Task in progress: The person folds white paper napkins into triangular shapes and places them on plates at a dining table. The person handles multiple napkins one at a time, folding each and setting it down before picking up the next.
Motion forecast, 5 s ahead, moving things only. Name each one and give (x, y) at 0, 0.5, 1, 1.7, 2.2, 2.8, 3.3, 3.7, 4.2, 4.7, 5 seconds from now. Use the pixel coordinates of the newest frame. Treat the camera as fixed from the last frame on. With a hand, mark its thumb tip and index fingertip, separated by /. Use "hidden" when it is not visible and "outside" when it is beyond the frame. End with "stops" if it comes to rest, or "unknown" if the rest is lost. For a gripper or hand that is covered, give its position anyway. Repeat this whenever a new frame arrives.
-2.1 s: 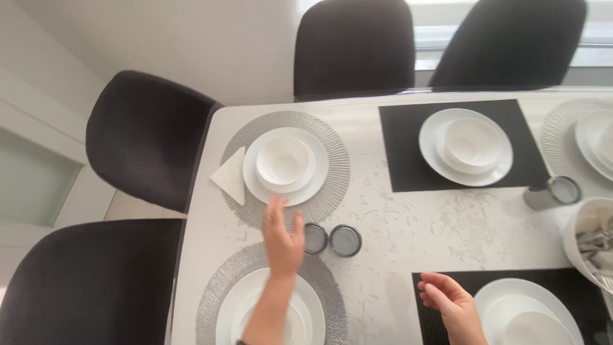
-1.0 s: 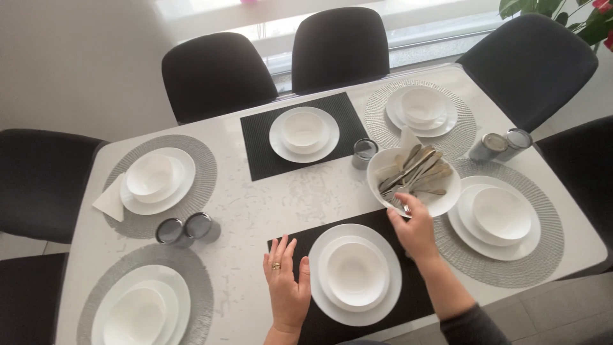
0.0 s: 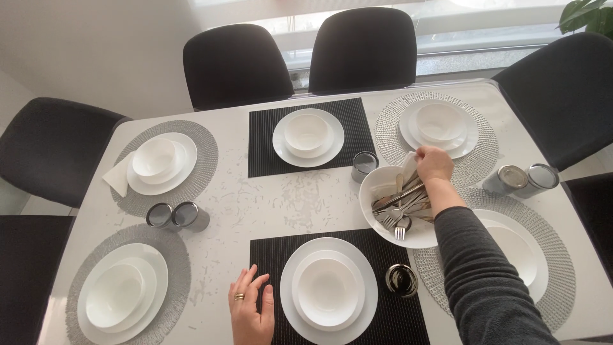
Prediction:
white paper napkin: (410, 165) (409, 152) (299, 240) (272, 290) (272, 283) (262, 272) (272, 293) (283, 282) (277, 255) (271, 253) (275, 283)
left hand: (268, 290)/(268, 278) (256, 277)/(262, 268) (274, 263)/(270, 245) (257, 291)/(253, 281) (267, 296)/(261, 291) (242, 271)/(256, 273) (252, 268)/(263, 262) (250, 293)/(253, 278) (231, 250)/(236, 250) (217, 253)/(223, 255) (227, 263)/(214, 237)
right hand: (414, 156)/(413, 158) (423, 139)/(424, 134) (333, 231)/(327, 219) (286, 264)/(287, 270) (292, 256)/(278, 243) (287, 266)/(290, 243) (279, 284)/(273, 266) (315, 247)/(313, 248) (317, 238)/(315, 238) (318, 242)/(316, 247) (290, 255)/(285, 256)

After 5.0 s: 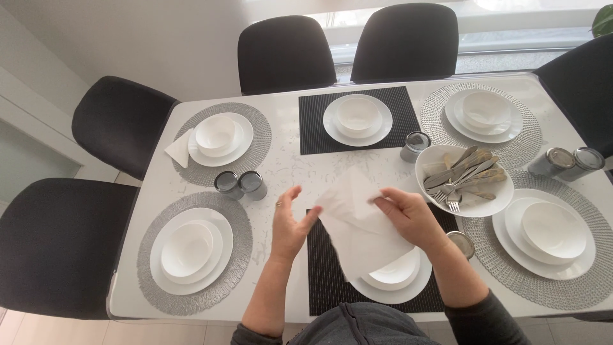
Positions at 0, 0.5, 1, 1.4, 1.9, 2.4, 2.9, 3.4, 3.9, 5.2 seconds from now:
white paper napkin: (360, 225) (352, 209) (353, 213) (354, 225) (352, 222) (349, 223) (345, 204) (338, 205) (334, 198) (338, 202)
left hand: (321, 204)/(298, 188) (318, 202)/(318, 208) (312, 202)/(314, 219) (313, 204)/(317, 220) (312, 204)/(316, 211) (305, 197)/(313, 221) (323, 203)/(324, 212) (319, 197)/(317, 205) (308, 199)/(311, 208) (294, 209)/(290, 201)
right hand: (376, 200)/(371, 201) (412, 191)/(385, 193) (392, 201)/(387, 215) (385, 201)/(385, 204) (385, 201)/(383, 221) (390, 201)/(388, 218) (370, 204)/(373, 217) (363, 217)/(367, 222) (369, 218)/(372, 225) (395, 204)/(396, 195)

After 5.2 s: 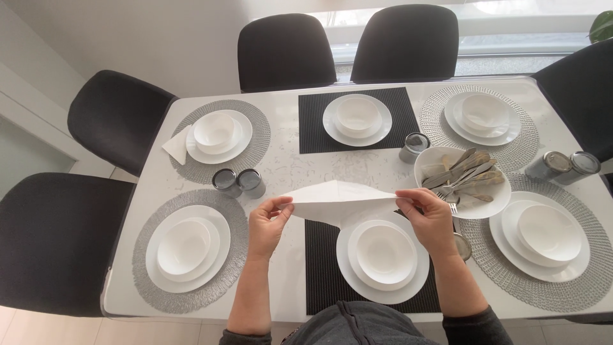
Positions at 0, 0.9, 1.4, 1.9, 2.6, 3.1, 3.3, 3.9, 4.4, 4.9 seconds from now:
white paper napkin: (339, 200) (372, 225) (373, 217) (356, 201) (366, 210) (378, 200) (367, 212) (368, 228) (368, 214) (365, 207)
left hand: (294, 207)/(291, 198) (322, 235)/(317, 219) (358, 234)/(355, 230) (347, 213)/(349, 207) (356, 220)/(355, 209) (362, 204)/(356, 200) (363, 205)/(360, 203) (365, 204)/(365, 207) (353, 203)/(352, 204) (348, 203)/(348, 201)
right hand: (396, 203)/(397, 194) (402, 193)/(399, 195) (406, 187)/(393, 178) (375, 226)/(375, 194) (389, 222)/(384, 203) (392, 200)/(392, 191) (390, 201)/(388, 195) (376, 208)/(375, 211) (409, 186)/(402, 183) (351, 204)/(358, 204)

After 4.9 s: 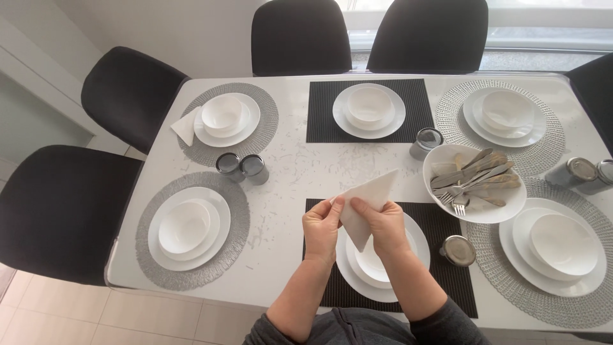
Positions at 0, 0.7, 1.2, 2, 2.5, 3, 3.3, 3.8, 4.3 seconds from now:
white paper napkin: (363, 203) (348, 198) (349, 206) (356, 227) (350, 233) (348, 232) (345, 232) (344, 232) (347, 224)
left hand: (345, 198)/(345, 196) (338, 201)/(336, 200) (335, 201)/(335, 201) (345, 216)/(343, 216) stops
right hand: (348, 199)/(356, 199) (331, 205)/(341, 204) (344, 205)/(350, 205) (358, 198)/(362, 201) (339, 208)/(345, 209) (343, 204)/(348, 204) (360, 194)/(363, 197) (344, 204)/(348, 204) (348, 200)/(352, 203)

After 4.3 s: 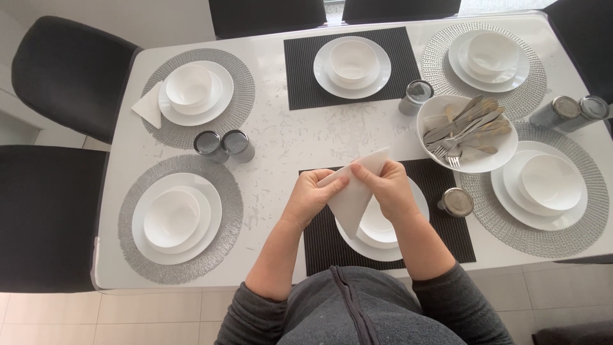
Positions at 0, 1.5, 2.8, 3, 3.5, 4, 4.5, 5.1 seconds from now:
white paper napkin: (351, 192) (347, 167) (340, 173) (346, 177) (347, 184) (347, 200) (340, 188) (310, 137)
left hand: (349, 180)/(346, 183) (330, 162)/(330, 169) (335, 175)/(330, 175) (339, 180)/(334, 178) (343, 185)/(338, 183) (341, 185)/(339, 189) (333, 177)/(332, 178) (306, 151)/(308, 150)
right hand: (351, 167)/(354, 169) (333, 192)/(338, 185) (336, 176)/(338, 171) (342, 173)/(343, 171) (346, 171)/(347, 171) (352, 167)/(356, 169) (341, 171)/(344, 167) (352, 149)/(346, 150)

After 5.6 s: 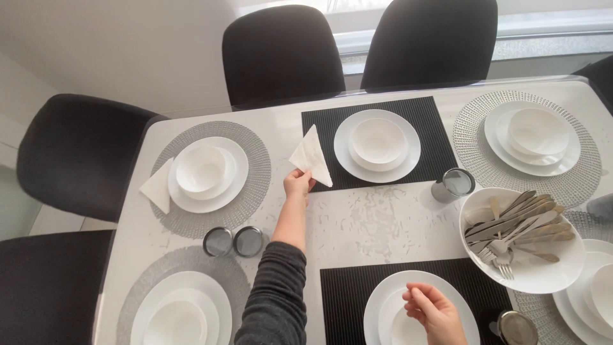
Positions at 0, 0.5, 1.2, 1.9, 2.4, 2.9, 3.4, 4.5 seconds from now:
white paper napkin: (479, 217) (479, 217) (479, 217) (473, 215) (471, 209) (470, 210) (466, 205) (483, 193)
left hand: (311, 171)/(309, 167) (313, 166)/(313, 164) (318, 183)/(317, 181) (360, 284)/(364, 277) (361, 304)/(362, 294) (363, 310)/(363, 300) (358, 319)/(360, 308) (371, 328)/(372, 316)
right hand: (415, 291)/(408, 286) (426, 302)/(421, 296) (426, 292)/(420, 289) (481, 212)/(475, 208) (478, 211)/(476, 211) (488, 212)/(477, 213) (483, 205)/(479, 205) (507, 213)/(514, 218)

